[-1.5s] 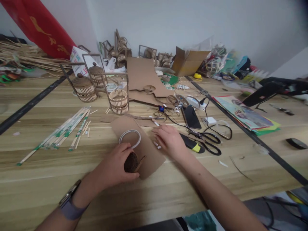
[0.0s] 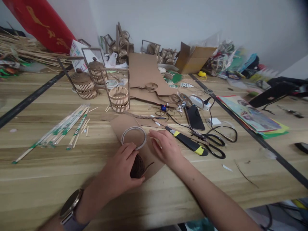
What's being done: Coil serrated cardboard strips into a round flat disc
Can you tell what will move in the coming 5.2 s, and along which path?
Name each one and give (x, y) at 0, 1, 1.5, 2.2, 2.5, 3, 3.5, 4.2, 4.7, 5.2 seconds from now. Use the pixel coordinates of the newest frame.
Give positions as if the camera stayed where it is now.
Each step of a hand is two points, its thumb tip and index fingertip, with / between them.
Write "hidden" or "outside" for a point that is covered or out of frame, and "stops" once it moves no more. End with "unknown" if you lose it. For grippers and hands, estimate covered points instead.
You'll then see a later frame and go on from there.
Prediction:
coiled cardboard disc: (138, 166) (130, 153) (134, 153) (137, 154) (139, 155) (140, 158) (139, 156) (138, 154) (140, 157) (141, 157)
small white tape piece: hidden (167, 125) (149, 142) (147, 151) (146, 151) (147, 150) (146, 153) (153, 153) (148, 156) (147, 156)
white tape roll: (134, 137) (120, 133) stops
left hand: (142, 175)/(142, 155) (135, 159)/(133, 141) (141, 161)/(139, 139) (145, 165)/(142, 140) (145, 167)/(143, 141) (147, 170)/(146, 143) (146, 166)/(143, 139) (144, 163)/(142, 141) (146, 165)/(144, 142) (146, 167)/(145, 143)
right hand: (154, 140)/(147, 131) (169, 124)/(171, 118) (158, 153)/(152, 130) (149, 158)/(150, 137) (149, 157)/(149, 137) (148, 157)/(149, 137) (155, 158)/(149, 138) (161, 150)/(159, 136) (152, 153)/(151, 140) (150, 153)/(150, 141)

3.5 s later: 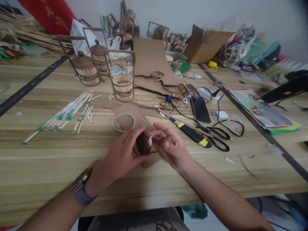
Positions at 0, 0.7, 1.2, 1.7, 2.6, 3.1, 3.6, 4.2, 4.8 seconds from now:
small white tape piece: (151, 141) (158, 141) (152, 144) (151, 144) (150, 140) (150, 142) (150, 142) (151, 144) (147, 140)
left hand: (149, 154)/(147, 127) (147, 151)/(147, 129) (149, 152)/(149, 130) (150, 154)/(149, 131) (149, 159)/(148, 135) (151, 159)/(150, 134) (152, 158)/(148, 132) (153, 158)/(150, 134) (144, 148)/(147, 135)
right hand: (160, 145)/(154, 126) (167, 138)/(165, 124) (157, 140)/(156, 128) (155, 141)/(155, 129) (149, 144)/(156, 120) (151, 149)/(162, 117) (159, 145)/(163, 130) (149, 150)/(153, 131) (156, 142)/(157, 141)

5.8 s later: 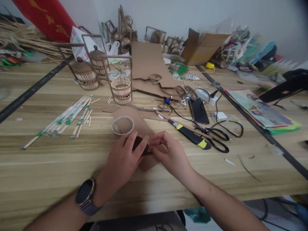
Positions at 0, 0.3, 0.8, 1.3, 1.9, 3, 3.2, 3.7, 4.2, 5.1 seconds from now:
left hand: (138, 150)/(146, 138) (139, 151)/(146, 138) (139, 152)/(146, 139) (138, 153)/(146, 139) (140, 154)/(147, 140) (140, 153)/(147, 140) (139, 153)/(147, 140) (140, 155)/(147, 140) (140, 153)/(145, 138) (144, 156)/(147, 137)
right hand: (153, 147)/(152, 142) (154, 147)/(153, 143) (154, 148)/(153, 143) (155, 148)/(153, 144) (155, 148)/(153, 145) (155, 147)/(153, 147) (155, 147)/(153, 147) (154, 146)/(153, 146) (156, 147)/(152, 147) (169, 135)/(167, 135)

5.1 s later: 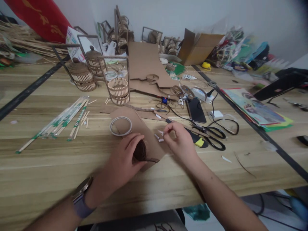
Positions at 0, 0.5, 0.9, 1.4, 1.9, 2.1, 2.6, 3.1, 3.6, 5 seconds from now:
serrated cardboard strip: (143, 109) (143, 109) (143, 109) (143, 109) (143, 109) (143, 109) (143, 109) (143, 109) (137, 107) (148, 139)
left hand: (142, 156)/(145, 137) (146, 160)/(144, 137) (151, 161)/(146, 139) (150, 163)/(147, 138) (148, 161)/(145, 137) (148, 162)/(147, 141) (141, 159)/(143, 140) (141, 162)/(145, 142) (140, 153)/(146, 142) (139, 145)/(147, 150)
right hand: (167, 134)/(165, 135) (166, 129)/(161, 129) (149, 157)/(149, 157) (148, 154)/(153, 156) (143, 157)/(156, 151) (142, 160)/(156, 151) (151, 141)/(158, 144) (153, 120)/(152, 120) (144, 111)/(143, 112) (150, 145)/(144, 139)

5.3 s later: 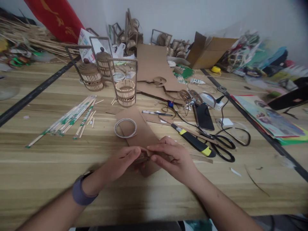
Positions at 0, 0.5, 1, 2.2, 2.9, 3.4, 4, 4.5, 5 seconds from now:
coiled cardboard disc: (141, 158) (142, 160) (141, 162) (138, 157) (139, 160) (142, 157) (139, 156) (137, 163) (134, 170)
serrated cardboard strip: (197, 158) (197, 157) (194, 152) (193, 169) (162, 145) (165, 140) (165, 145) (179, 153) hidden
left hand: (143, 148)/(152, 162) (147, 151)/(149, 166) (148, 156)/(151, 163) (145, 157)/(146, 144) (138, 176)/(147, 140) (137, 177)/(145, 134) (144, 177)/(145, 136) (125, 184)/(150, 145) (115, 190)/(151, 150)
right hand: (151, 156)/(145, 149) (147, 161)/(143, 152) (147, 163)/(142, 156) (152, 160)/(146, 154) (155, 161)/(148, 157) (154, 161)/(150, 159) (153, 160)/(149, 159) (147, 167)/(143, 165) (145, 177)/(140, 168)

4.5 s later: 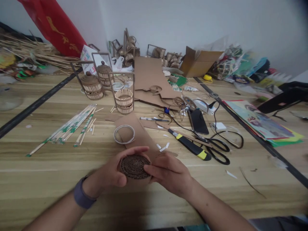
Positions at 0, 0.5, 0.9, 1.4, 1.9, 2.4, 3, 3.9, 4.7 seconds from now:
coiled cardboard disc: (135, 167) (132, 173) (128, 170) (126, 103) (122, 94) (122, 97) (132, 141) (133, 143) (135, 144)
left hand: (124, 185)/(147, 149) (115, 190)/(148, 154) (107, 182)/(145, 150) (126, 135)/(136, 137) (128, 143)/(139, 142) (125, 138)/(132, 138) (134, 143)/(131, 131) (135, 144)/(132, 131) (133, 144)/(133, 130)
right hand: (145, 171)/(141, 169) (143, 181)/(138, 172) (146, 181)/(141, 174) (133, 110)/(134, 113) (125, 92)/(126, 95) (127, 102)/(130, 105) (139, 154)/(137, 152) (146, 151)/(139, 148) (146, 146)/(147, 147)

